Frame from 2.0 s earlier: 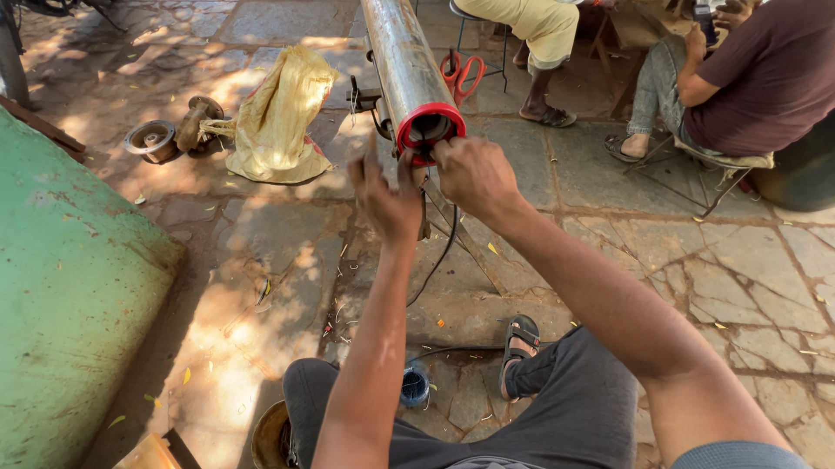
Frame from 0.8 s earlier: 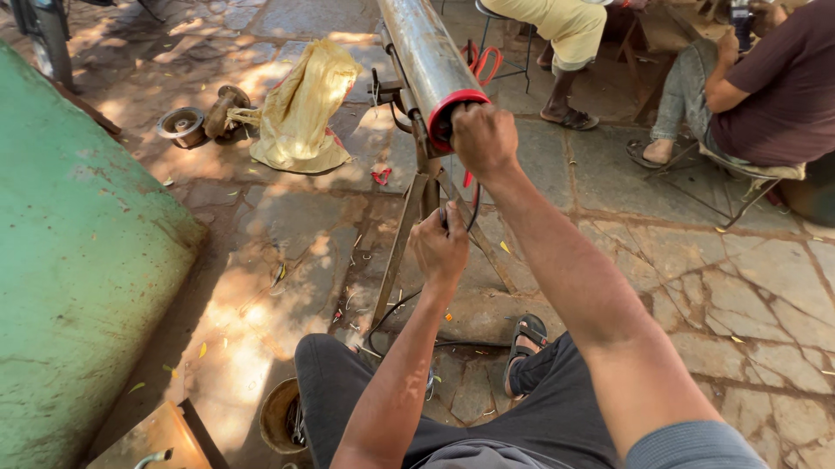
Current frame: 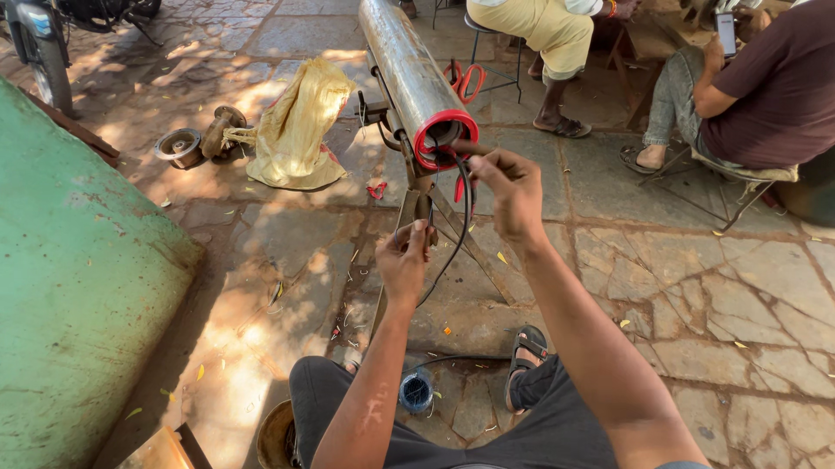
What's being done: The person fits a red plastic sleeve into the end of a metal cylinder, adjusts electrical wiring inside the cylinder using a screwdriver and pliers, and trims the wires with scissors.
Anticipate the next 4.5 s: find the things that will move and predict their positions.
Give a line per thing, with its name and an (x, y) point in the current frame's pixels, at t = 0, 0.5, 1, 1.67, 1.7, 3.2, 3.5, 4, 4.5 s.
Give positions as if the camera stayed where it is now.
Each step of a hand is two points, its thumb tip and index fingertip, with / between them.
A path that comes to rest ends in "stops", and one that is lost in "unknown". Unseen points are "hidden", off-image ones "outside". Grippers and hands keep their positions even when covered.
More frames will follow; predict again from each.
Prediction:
black electrical cable: (441, 274) (441, 274) (441, 274) (441, 274) (441, 274) (441, 274) (441, 274) (441, 274) (435, 235)
left hand: (417, 223)/(429, 231) (429, 234)/(427, 227) (430, 198)/(436, 191) (449, 200)/(460, 212) (445, 198)/(458, 212) (436, 206)/(432, 197) (441, 206)/(443, 211) (468, 242)/(469, 267) (425, 276)/(434, 257)
right hand: (473, 164)/(473, 178) (482, 175)/(482, 152) (439, 213)/(439, 196) (459, 162)/(455, 148) (455, 162)/(453, 148) (458, 168)/(485, 171) (474, 146)/(486, 150) (492, 158)/(497, 164) (500, 156)/(497, 161)

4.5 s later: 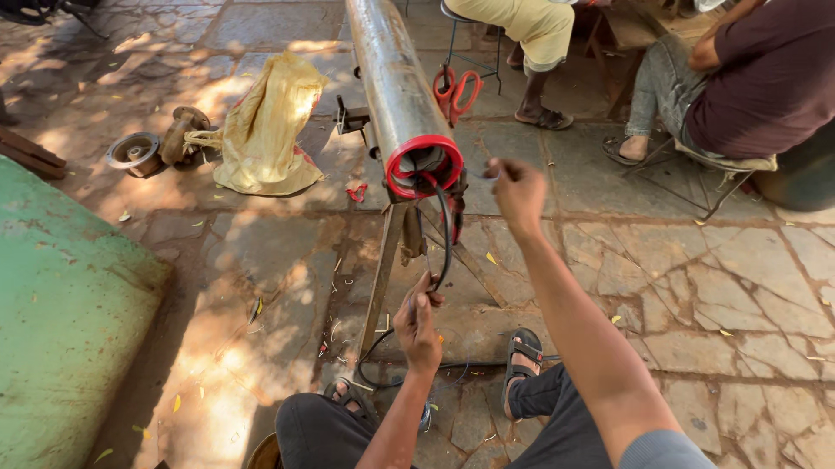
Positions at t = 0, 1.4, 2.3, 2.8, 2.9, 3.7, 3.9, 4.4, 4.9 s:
red-handled scissors: (451, 107) (507, 401) (481, 399) (420, 290) (416, 278) (420, 242) (424, 304) (560, 439) outside
black electrical cable: (440, 281) (434, 299) stops
left hand: (419, 297)/(427, 275) (494, 377)/(492, 385) (421, 173)/(412, 174) (395, 180)/(380, 198) (394, 176)/(395, 168) (401, 171)/(400, 164) (391, 182)/(389, 179) (405, 201)/(365, 150) (399, 154)/(377, 126)
right hand: (494, 161)/(490, 166) (497, 420)/(505, 396) (468, 422)/(464, 405) (442, 293)/(408, 310) (442, 283)/(402, 300) (439, 241)/(418, 266) (435, 308)/(412, 322) (565, 463)/(566, 440) outside

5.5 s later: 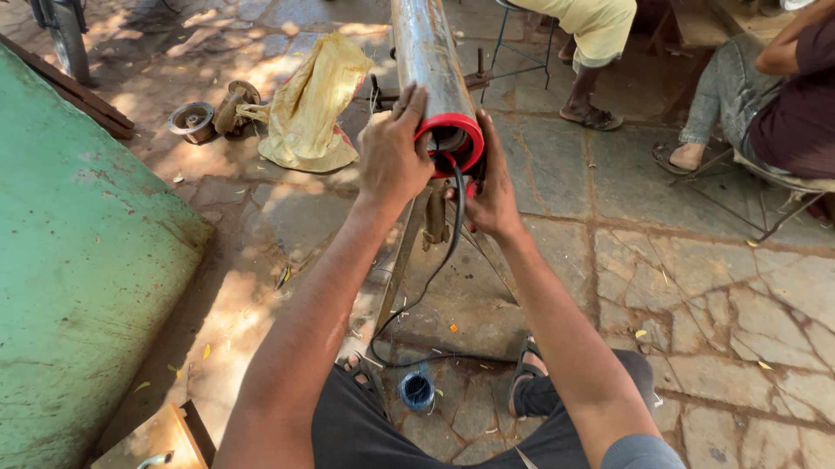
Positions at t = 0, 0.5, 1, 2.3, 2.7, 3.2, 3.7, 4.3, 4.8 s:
metal cylinder with red rim: (429, 65) (425, 54) (419, 50) (420, 55) (417, 52) (426, 53) (431, 64) stops
black electrical cable: (436, 271) (436, 271) (436, 271) (436, 271) (481, 274) (430, 281) stops
left hand: (425, 136)/(423, 83) (440, 139)/(454, 88) (436, 157)/(408, 112) (422, 152)/(396, 123) (483, 234)/(486, 236) (409, 207)/(423, 219) (492, 318)/(497, 311) (375, 107)/(377, 101) (366, 89)/(370, 74)
right hand: (439, 193)/(490, 117) (451, 144)/(490, 118) (450, 146)/(438, 90) (458, 136)/(476, 93) (451, 126)/(431, 87) (470, 165)/(476, 94) (513, 323)/(503, 316) (543, 387)/(537, 383) (535, 378)/(532, 370)

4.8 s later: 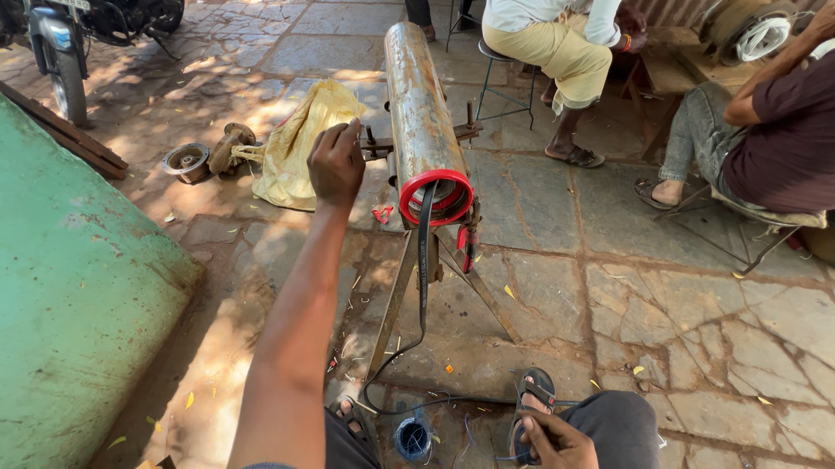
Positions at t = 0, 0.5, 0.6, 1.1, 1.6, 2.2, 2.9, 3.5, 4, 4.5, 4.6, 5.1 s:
white wire loop: (361, 135) (496, 380) (495, 386) (509, 422) (506, 418) (489, 387) (490, 392) (438, 224) (437, 223) (436, 216) (439, 219) hidden
left hand: (353, 134)/(357, 120) (483, 431)/(491, 409) (479, 445)/(491, 420) (490, 468)/(495, 446) (477, 464)/(491, 439) (472, 417)/(480, 428) (490, 447)/(478, 420) (441, 244)/(434, 235) (437, 243)/(432, 231) (440, 226)/(434, 230) (446, 229)/(439, 229) (441, 242)/(433, 218)
right hand: (528, 423)/(524, 415) (512, 369)/(503, 377) (509, 375)/(502, 383) (513, 402)/(511, 415) (512, 392)/(518, 416) (500, 367)/(498, 370) (497, 361)/(496, 373) (524, 349)/(518, 341) (531, 315)/(530, 304) (499, 235)/(502, 224) (487, 228)/(488, 216) (451, 212)/(454, 200)

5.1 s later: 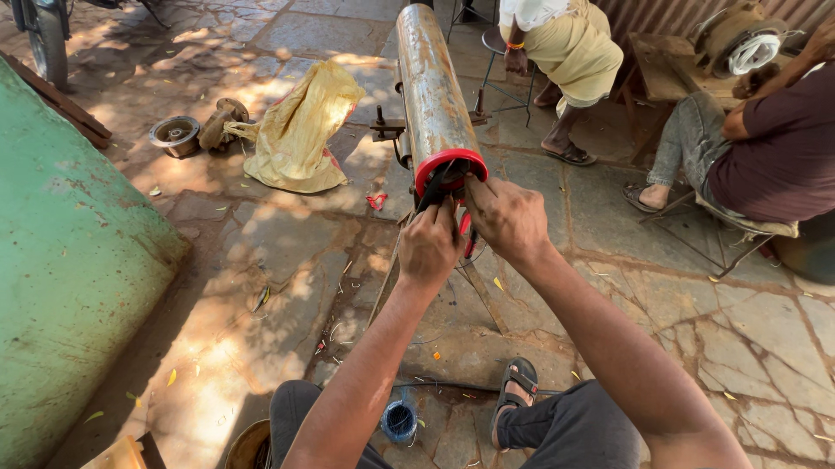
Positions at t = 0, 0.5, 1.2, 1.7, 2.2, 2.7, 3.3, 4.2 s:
white wire loop: hidden hidden (444, 221) (421, 232) (426, 223) (469, 226) (456, 204) hidden
left hand: (453, 220)/(447, 196) (458, 219)/(451, 197) (442, 242)/(438, 224) (418, 251)/(414, 243) (422, 240)/(416, 231) (473, 249)/(467, 237) (453, 217)/(449, 199) (462, 221)/(456, 198)
right hand: (468, 190)/(472, 177) (470, 189)/(479, 188) (466, 186)/(458, 180) (458, 207)/(453, 196) (444, 231)/(441, 223) (537, 232)/(520, 228) (508, 219)/(506, 205) (481, 187)/(481, 179)

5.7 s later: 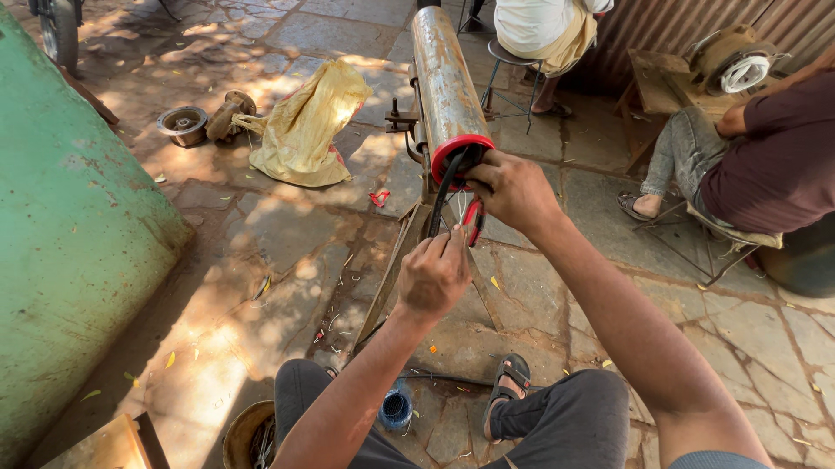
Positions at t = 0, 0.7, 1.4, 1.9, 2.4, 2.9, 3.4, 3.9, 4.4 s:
white wire loop: (462, 211) (396, 112) (398, 119) stops
left hand: (461, 241)/(456, 229) (393, 134)/(396, 119) (389, 145)/(391, 134) (487, 215)/(450, 189) (488, 243)/(486, 263) (503, 322)/(499, 339) (489, 269)/(500, 297) (477, 218)/(480, 244) (464, 214)/(456, 236)
right hand: (471, 187)/(467, 177) (483, 194)/(469, 183) (483, 192)/(470, 181) (482, 189)/(467, 173) (489, 170)/(473, 159) (484, 179)/(474, 166) (487, 243)/(478, 230) (494, 188)/(485, 175) (476, 185)/(488, 182)

